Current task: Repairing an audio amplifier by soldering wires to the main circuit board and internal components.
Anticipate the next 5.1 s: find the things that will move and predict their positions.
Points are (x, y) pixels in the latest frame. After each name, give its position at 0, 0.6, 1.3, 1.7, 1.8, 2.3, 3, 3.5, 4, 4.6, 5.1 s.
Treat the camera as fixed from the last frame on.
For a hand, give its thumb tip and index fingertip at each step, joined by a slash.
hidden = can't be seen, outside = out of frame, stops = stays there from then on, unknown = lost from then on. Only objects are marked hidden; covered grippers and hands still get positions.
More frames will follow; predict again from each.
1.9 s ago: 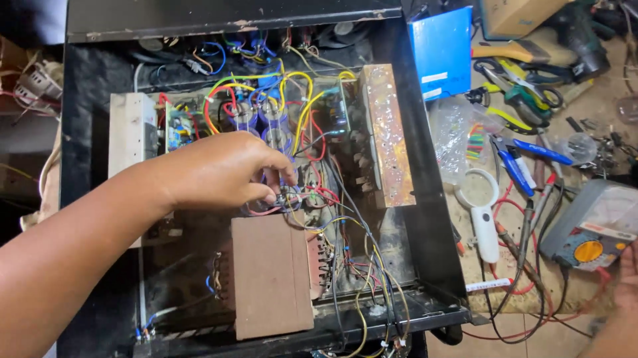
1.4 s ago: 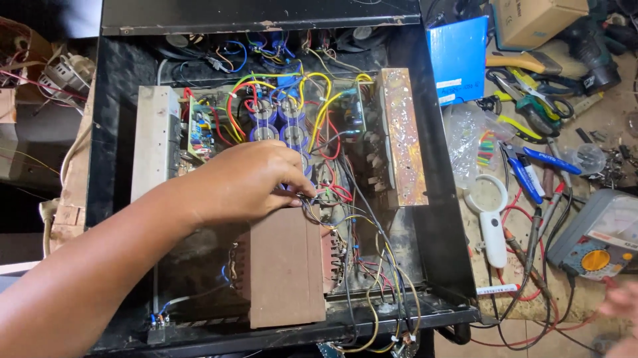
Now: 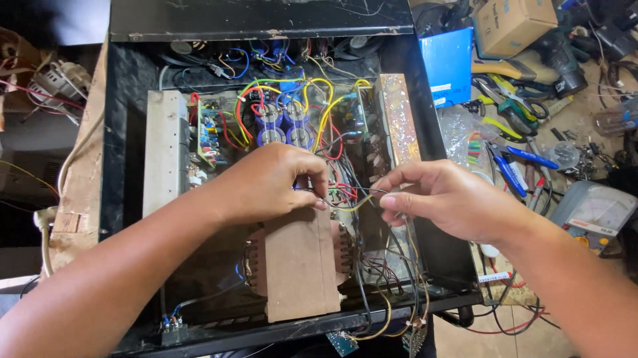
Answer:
bunch of thin black and yellow wires: (361, 195) (356, 192) (349, 197) (346, 194) (347, 194) (341, 193) (350, 199) (344, 193) (351, 195) (347, 189) (377, 214)
left hand: (321, 206)/(317, 199) (318, 202)/(324, 189) (315, 183)/(315, 183) (320, 187)/(319, 187) (321, 189)/(322, 188) (317, 195)/(321, 190) (317, 187)/(322, 183) (317, 181)/(316, 178) (317, 178)/(319, 176) (324, 182)/(325, 179) (330, 189)/(328, 179)
right hand: (385, 201)/(375, 195) (383, 194)/(373, 185) (363, 212)/(365, 213) (368, 217)/(375, 218) (371, 214)/(376, 221) (366, 205)/(366, 211) (375, 230)/(377, 222) (372, 192)/(369, 192) (378, 208)/(379, 200) (367, 214)/(374, 217) (472, 341)/(469, 312)

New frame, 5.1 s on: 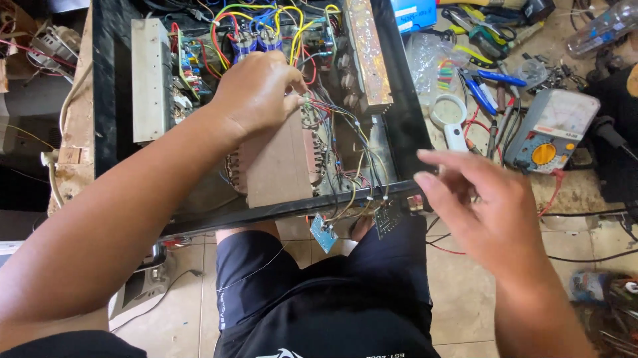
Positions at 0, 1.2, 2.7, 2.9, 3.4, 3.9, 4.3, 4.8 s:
square teal circuit board: (323, 233) (323, 233) (315, 222) (319, 221) (328, 219) (335, 223) (335, 223) (372, 231)
dark green circuit board: (387, 218) (413, 182) (393, 175) (393, 178) (386, 178) (404, 158) (419, 150) (420, 149)
bunch of thin black and yellow wires: (349, 124) hidden (369, 166) stops
left hand: (304, 101)/(302, 94) (418, 202)/(405, 171) (383, 161)/(394, 162) (380, 162)/(394, 165) (379, 158)/(392, 166) (388, 141)/(404, 147) (405, 138)/(417, 136) (407, 139)/(416, 135)
right hand: (417, 185)/(416, 165) (444, 210)/(431, 195) (335, 235)/(330, 219) (343, 239)/(330, 220) (351, 256)/(339, 240) (374, 262)/(365, 255) (367, 244)/(373, 213) (354, 237)/(368, 207)

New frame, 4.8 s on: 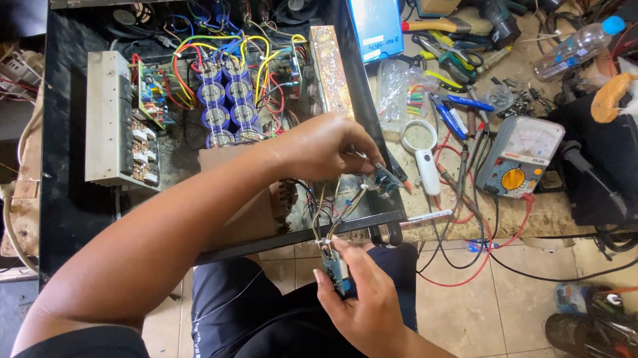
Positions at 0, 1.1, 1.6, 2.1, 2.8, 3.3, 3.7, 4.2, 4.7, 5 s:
square teal circuit board: (337, 268) (337, 266) (321, 272) (313, 264) (330, 260) (327, 255) (327, 255) (316, 265) (267, 215) (266, 212)
dark green circuit board: (386, 180) (383, 180) (383, 190) (381, 190) (377, 191) (358, 181) (358, 181) (358, 181) (363, 158) (374, 175)
bunch of thin black and yellow wires: (332, 199) (332, 199) (332, 199) (332, 199) (332, 199) (332, 199) (332, 199) (339, 152) (337, 129) (339, 134)
left hand: (371, 172)/(380, 166) (369, 166)/(378, 162) (370, 175)/(379, 171) (369, 174)/(379, 174) (364, 180)/(372, 182) (308, 225)/(307, 201) (321, 298)/(301, 278) (328, 267)/(310, 266) (283, 213)/(268, 213) (298, 206)/(254, 190)
right hand: (319, 274)/(333, 242) (338, 285)/(352, 250) (333, 281)/(323, 261) (321, 276)/(322, 255) (343, 294)/(336, 266) (445, 201)/(448, 193) (364, 198)/(354, 184) (368, 144)/(372, 156) (373, 132)/(370, 131) (378, 147)/(349, 137)

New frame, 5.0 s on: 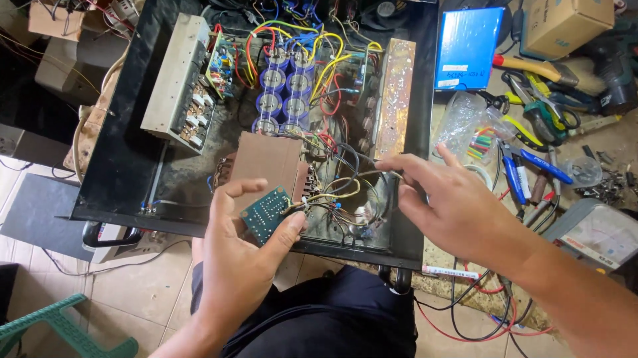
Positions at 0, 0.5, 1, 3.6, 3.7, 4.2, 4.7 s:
square teal circuit board: (269, 215) (287, 299) (326, 295) (328, 278) (328, 278) (328, 278) hidden
dark green circuit board: (367, 219) (367, 219) (367, 219) hidden (368, 215) (366, 227) (365, 241)
bunch of thin black and yellow wires: (364, 164) (362, 168) (358, 177) hidden hidden hidden (335, 163)
left hand: (300, 221)/(264, 190) (316, 286)/(295, 252) (326, 247)/(316, 239) unknown
right hand: (404, 188)/(378, 167) (406, 214)/(376, 170) (391, 203)/(367, 195) (305, 339)/(316, 303) (306, 341)/(315, 306) (326, 344)/(329, 316) (625, 192)/(614, 178)

